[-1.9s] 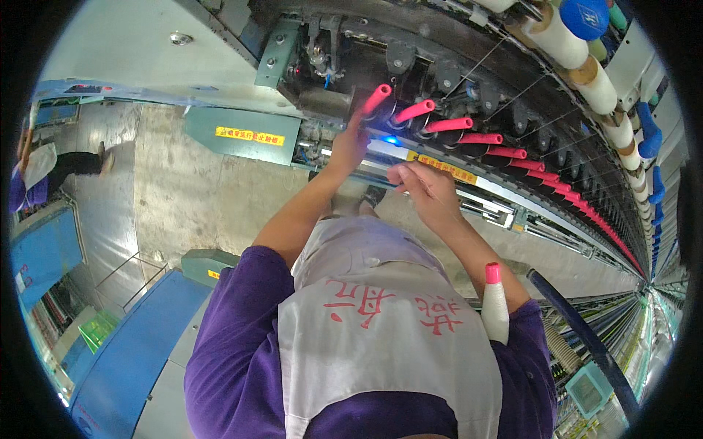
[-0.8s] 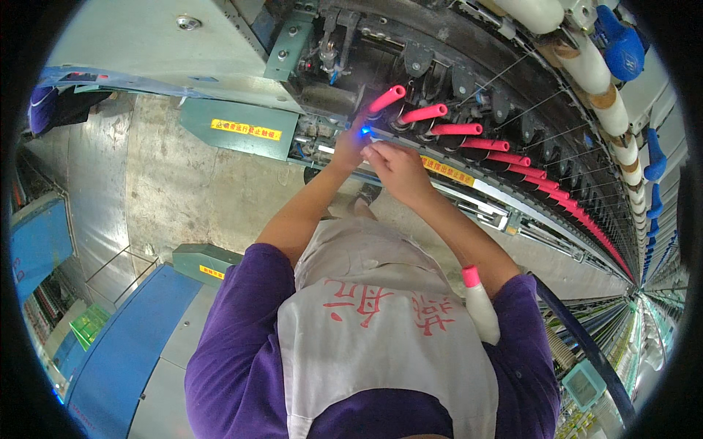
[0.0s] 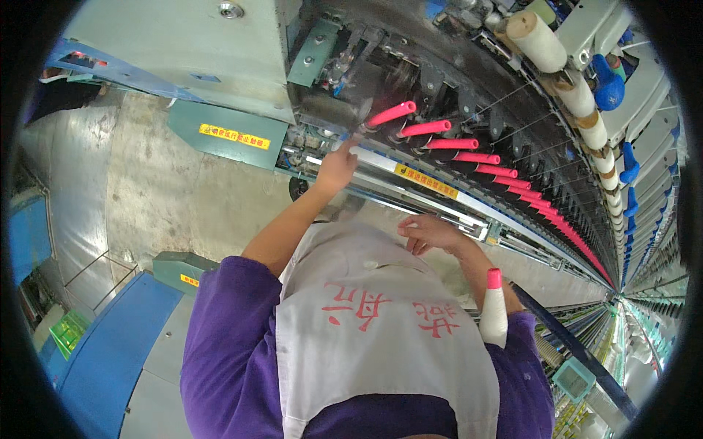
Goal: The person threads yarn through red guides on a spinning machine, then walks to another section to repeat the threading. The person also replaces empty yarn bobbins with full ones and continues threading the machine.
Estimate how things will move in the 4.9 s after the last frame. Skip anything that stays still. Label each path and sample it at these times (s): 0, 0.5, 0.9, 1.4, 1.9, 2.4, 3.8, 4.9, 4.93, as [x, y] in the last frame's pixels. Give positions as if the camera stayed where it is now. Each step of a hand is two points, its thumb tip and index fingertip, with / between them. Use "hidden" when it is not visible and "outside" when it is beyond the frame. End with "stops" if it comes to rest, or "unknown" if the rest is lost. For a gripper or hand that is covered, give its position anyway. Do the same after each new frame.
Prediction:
white yarn bobbin with pink tip: [493, 308] [478, 311] [486, 309] [477, 313] [477, 306] [479, 298] [491, 307] stops
left hand: [353, 158]/[354, 145] [413, 263]/[421, 260] [386, 161]/[386, 158] [368, 141]/[375, 126] [352, 133]/[356, 129] [397, 121]/[398, 118] [367, 148]/[364, 117] [367, 142]/[368, 115] [366, 143]/[367, 116]
right hand: [408, 223]/[402, 228] [402, 202]/[395, 206] [413, 200]/[404, 194] [470, 188]/[460, 186] [457, 175]/[444, 175] [400, 161]/[390, 159] [402, 181]/[391, 181] [398, 194]/[391, 195] [400, 196]/[392, 196]

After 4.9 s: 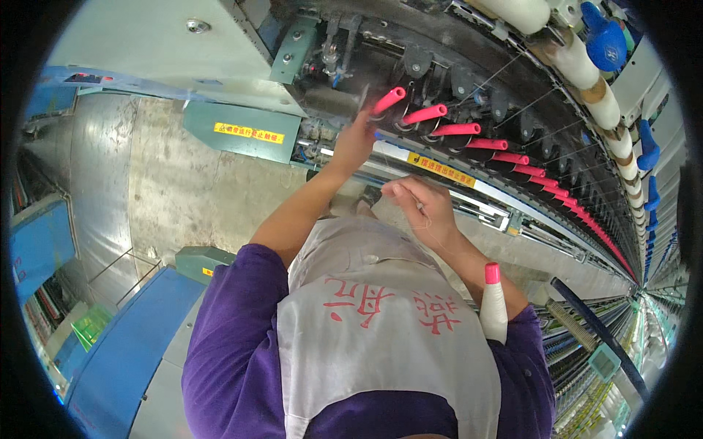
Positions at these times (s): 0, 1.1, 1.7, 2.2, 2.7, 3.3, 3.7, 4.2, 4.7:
white yarn bobbin with pink tip: [493, 304] [498, 312] [439, 358] [416, 380] [399, 375] hidden hidden hidden [109, 247]
left hand: [370, 133]/[369, 105] [375, 141]/[372, 113] [405, 251]/[437, 223] [351, 338]/[373, 319] [403, 367]/[405, 344] [239, 219]/[235, 212] [201, 280]/[202, 283] [144, 253]/[147, 253] [109, 238]/[112, 243]
right hand: [396, 188]/[389, 188] [461, 141]/[425, 153] [306, 102]/[306, 118] unknown

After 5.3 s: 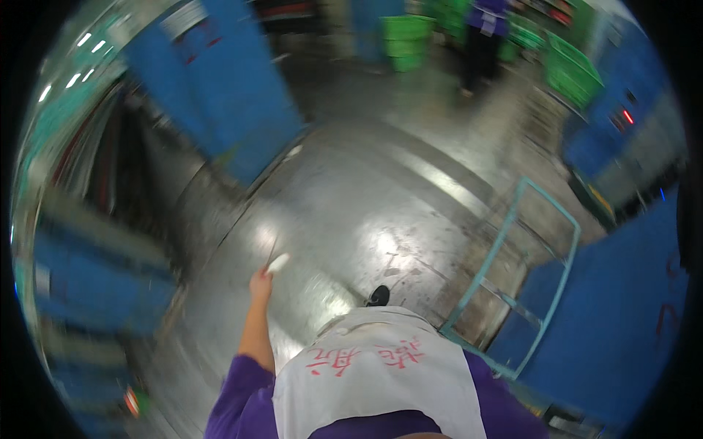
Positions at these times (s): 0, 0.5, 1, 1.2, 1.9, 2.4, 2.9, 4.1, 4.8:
white yarn bobbin with pink tip: [276, 264] [369, 143] [425, 78] [470, 98] [588, 143] [619, 178] [659, 236] hidden [673, 290]
left hand: [273, 277]/[269, 272] [324, 226]/[323, 226] [426, 79]/[424, 78] [469, 96]/[468, 95] [590, 143]/[589, 142] [621, 177]/[620, 177] [660, 232]/[659, 232] unknown
right hand: [475, 367]/[480, 367] [475, 191]/[476, 191] [464, 272]/[462, 278] [503, 211]/[500, 217] [522, 221]/[518, 225] [647, 230]/[646, 233] [615, 266]/[613, 267] unknown

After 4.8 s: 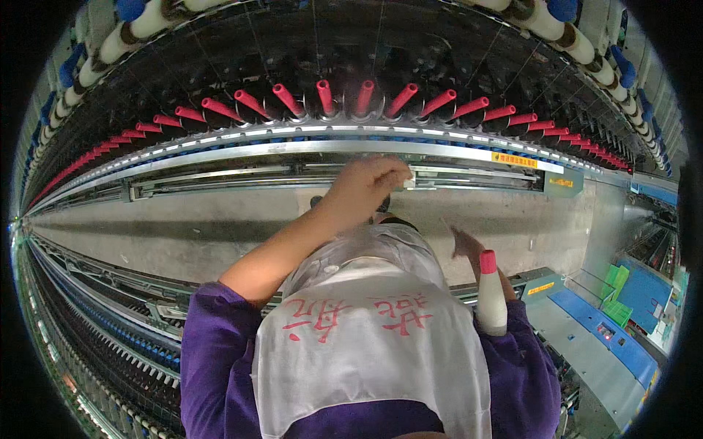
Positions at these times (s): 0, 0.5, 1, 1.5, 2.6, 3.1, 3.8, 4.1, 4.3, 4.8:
white yarn bobbin with pink tip: [491, 294] [526, 279] [536, 270] [546, 255] [546, 272] [533, 287] [513, 353] [522, 303] [509, 286] [437, 283]
left hand: [402, 176]/[405, 176] [371, 136]/[369, 131] [374, 129]/[373, 126] [379, 131]/[379, 124] [379, 138]/[372, 122] [385, 134]/[381, 123] [464, 294]/[492, 286] [423, 350]/[458, 340] [406, 315]/[437, 305] [296, 226]/[296, 218]
right hand: [463, 260]/[465, 244] [489, 144]/[478, 146] [493, 134]/[481, 135] [453, 143]/[442, 142] [462, 186]/[454, 180] [430, 184]/[428, 159] [485, 103]/[447, 110] unknown

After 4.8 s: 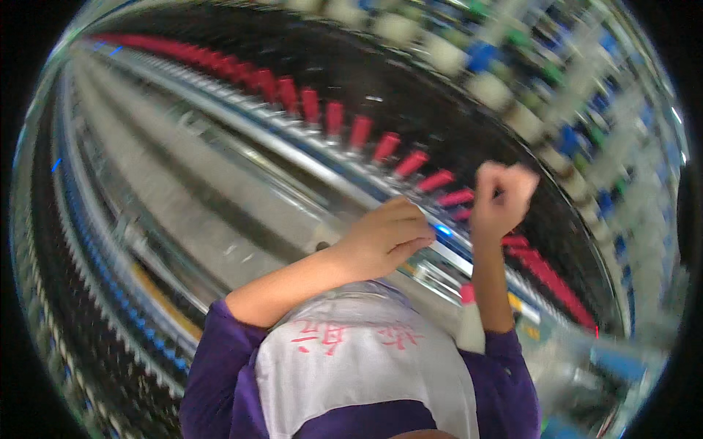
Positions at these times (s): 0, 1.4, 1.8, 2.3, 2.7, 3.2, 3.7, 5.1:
white yarn bobbin with pink tip: [470, 320] [106, 106] [72, 84] [74, 55] [92, 57] [84, 60] [85, 66] [86, 69]
left hand: [421, 247]/[423, 243] [75, 135]/[77, 132] [73, 107]/[74, 105] [81, 69]/[82, 68] [90, 54]/[92, 54] [90, 52]/[91, 53] [90, 54]/[92, 54] [118, 50]/[120, 47]
right hand: [478, 172]/[481, 176] [82, 143]/[83, 147] [70, 90]/[68, 92] unknown

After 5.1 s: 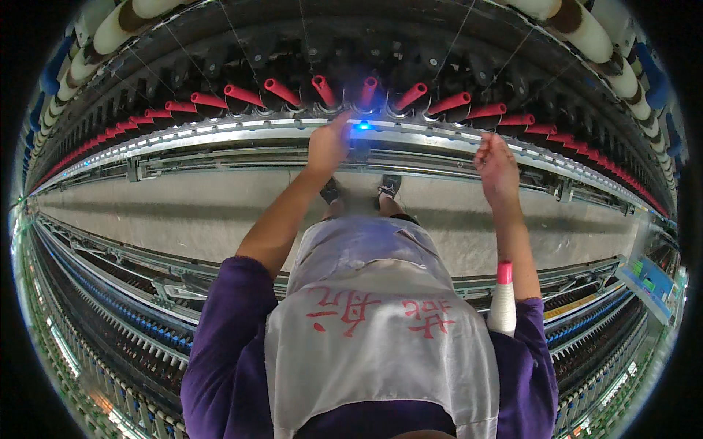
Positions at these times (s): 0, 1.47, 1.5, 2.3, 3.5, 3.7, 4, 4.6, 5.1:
white yarn bobbin with pink tip: [502, 300] [515, 291] [516, 292] [520, 286] [531, 297] [533, 302] [528, 306] [506, 335] [426, 393]
left hand: [349, 126]/[349, 112] [350, 124]/[354, 108] [350, 122]/[354, 106] [357, 127]/[368, 113] [340, 154]/[338, 142] [367, 143]/[360, 118] [370, 129]/[358, 102] [375, 135]/[369, 123] [358, 322]/[397, 316]
right hand: [491, 139]/[477, 138] [490, 144]/[479, 146] [489, 144]/[478, 146] [498, 139]/[487, 142] [466, 156]/[452, 154] [469, 172]/[454, 168] [450, 182]/[435, 181] [528, 122]/[467, 136] [281, 130]/[290, 130]

